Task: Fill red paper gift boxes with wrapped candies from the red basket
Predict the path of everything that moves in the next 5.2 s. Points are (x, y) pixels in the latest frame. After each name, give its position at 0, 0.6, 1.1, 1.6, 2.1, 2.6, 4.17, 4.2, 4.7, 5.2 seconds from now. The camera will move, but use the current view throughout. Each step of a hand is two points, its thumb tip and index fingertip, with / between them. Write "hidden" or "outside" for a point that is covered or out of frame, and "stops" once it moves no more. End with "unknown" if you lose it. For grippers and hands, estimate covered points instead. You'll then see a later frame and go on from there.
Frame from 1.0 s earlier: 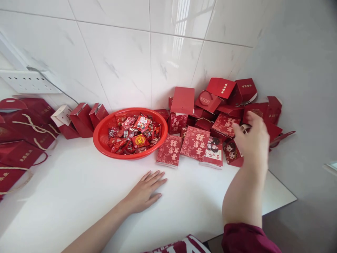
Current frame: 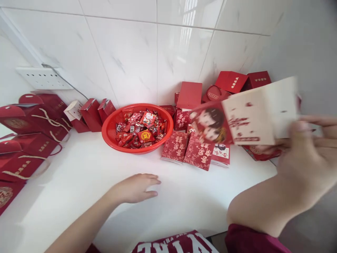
cartoon couple gift box: (212, 155) (150, 174) (149, 176) (149, 180) (146, 178) (143, 182) (140, 172) stops
left hand: (157, 193)/(163, 183) (146, 164)/(151, 163) (141, 163)/(140, 166) (145, 167)/(147, 172) (144, 158)/(143, 157) (136, 170)/(143, 173) (132, 164)/(146, 163) stops

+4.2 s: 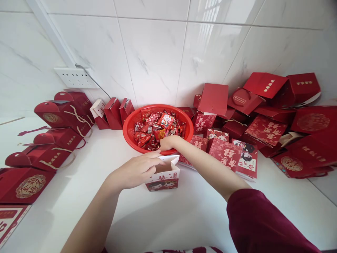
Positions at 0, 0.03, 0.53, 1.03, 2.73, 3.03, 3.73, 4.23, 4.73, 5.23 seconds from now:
left hand: (156, 166)/(169, 166) (156, 166)/(168, 166) (154, 166)/(168, 166) (156, 165)/(170, 166) (155, 165)/(170, 167) (154, 166)/(171, 168) (154, 166)/(171, 168) (155, 166)/(168, 171) (159, 147)/(153, 135) (157, 147)/(158, 146)
right hand: (158, 153)/(159, 150) (159, 153)/(160, 150) (161, 138)/(157, 133) (162, 125)/(159, 131) unknown

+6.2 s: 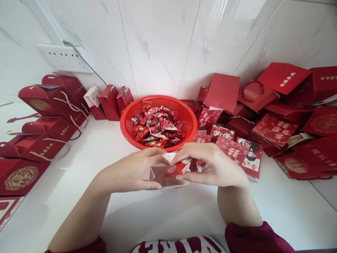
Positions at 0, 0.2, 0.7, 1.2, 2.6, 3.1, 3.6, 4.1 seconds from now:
red snack packet: (180, 167) (165, 177) (165, 177) (165, 177) (165, 177) hidden hidden hidden
left hand: (163, 188)/(171, 169) (163, 189)/(175, 167) (164, 179)/(175, 159) (165, 178)/(178, 159) (166, 179)/(181, 159) (169, 181)/(183, 163) (167, 181)/(180, 167) (168, 181)/(182, 164)
right hand: (180, 176)/(174, 165) (177, 168)/(166, 161) (193, 122)/(184, 124) (164, 125)/(169, 128) (170, 120)/(170, 115) (182, 147)/(171, 144) (148, 143)/(134, 143) (168, 115)/(162, 115)

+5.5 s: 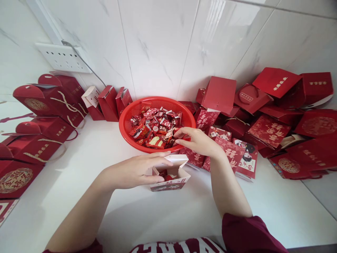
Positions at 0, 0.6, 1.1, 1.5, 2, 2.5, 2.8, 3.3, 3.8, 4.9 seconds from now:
cartoon couple gift box: (171, 176) (170, 175) (170, 175) (170, 174) (172, 178) (171, 176) (171, 178) (173, 186) (176, 191) (88, 128)
small red and white candy: hidden (171, 132) (170, 133) (175, 134) (175, 171) hidden hidden hidden hidden hidden
left hand: (167, 181)/(180, 166) (168, 180)/(179, 167) (167, 181)/(179, 167) (168, 182)/(183, 166) (167, 185)/(179, 167) (167, 182)/(170, 145) (162, 170)/(169, 144) (160, 174)/(168, 171) (173, 177)/(173, 178) (76, 123)/(71, 122)
right hand: (177, 140)/(173, 139) (178, 135)/(173, 136) (174, 137)/(168, 137) (180, 137)/(177, 134) (181, 169)/(173, 165) (193, 171)/(187, 146) (182, 174)/(182, 150) (186, 182)/(180, 176) (186, 178)/(179, 171) (169, 192)/(164, 193)

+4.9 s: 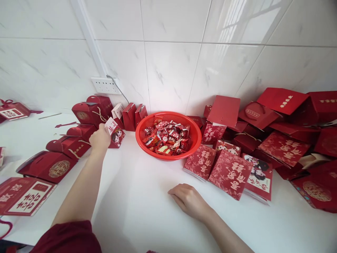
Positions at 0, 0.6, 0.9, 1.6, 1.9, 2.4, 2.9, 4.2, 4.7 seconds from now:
cartoon couple gift box: (115, 133) (114, 126) (117, 124) (114, 122) stops
plain red gift box with window: (224, 111) (224, 111) (224, 111) (224, 111) (224, 111) (228, 141) (186, 178) (170, 177) (170, 178)
shiny red and gold snack packet: hidden hidden hidden hidden hidden hidden hidden (185, 150) (192, 153)
left hand: (108, 128)/(104, 128) (112, 125)/(108, 122) (114, 121)/(110, 118) (182, 199)/(192, 183) (182, 198)/(190, 182) (182, 195)/(189, 184) (156, 161)/(165, 156) (177, 150)/(173, 138) (165, 164)/(172, 165)
right hand: (174, 195)/(169, 196) (174, 193)/(168, 195) (174, 193)/(168, 194) (215, 151)/(208, 148) (228, 131)/(226, 124) (266, 135)/(273, 122) (196, 157)/(193, 155) (186, 158)/(183, 143) (197, 158)/(193, 144)

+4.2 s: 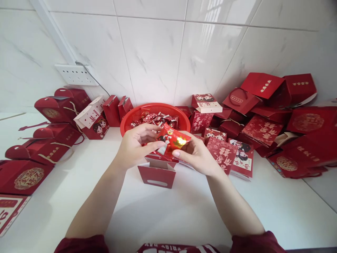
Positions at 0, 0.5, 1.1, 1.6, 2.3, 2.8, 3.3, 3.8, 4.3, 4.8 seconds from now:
plain red gift box with window: (157, 174) (159, 173) (159, 178) (159, 182) (158, 184) (160, 176) (161, 170) stops
shiny red and gold snack packet: (172, 142) (178, 145) (162, 171) hidden hidden hidden (160, 176) stops
left hand: (164, 143)/(159, 131) (153, 160)/(160, 160) (151, 165)/(161, 160) (152, 166)/(160, 160) (152, 169)/(161, 166) stops
right hand: (173, 151)/(169, 135) (184, 150)/(179, 135) (171, 169)/(162, 175) (160, 182)/(165, 188) (155, 183)/(158, 192) (168, 124)/(163, 127) (163, 132)/(161, 122) (174, 116)/(171, 114) (168, 123)/(167, 119) (169, 124)/(168, 118)

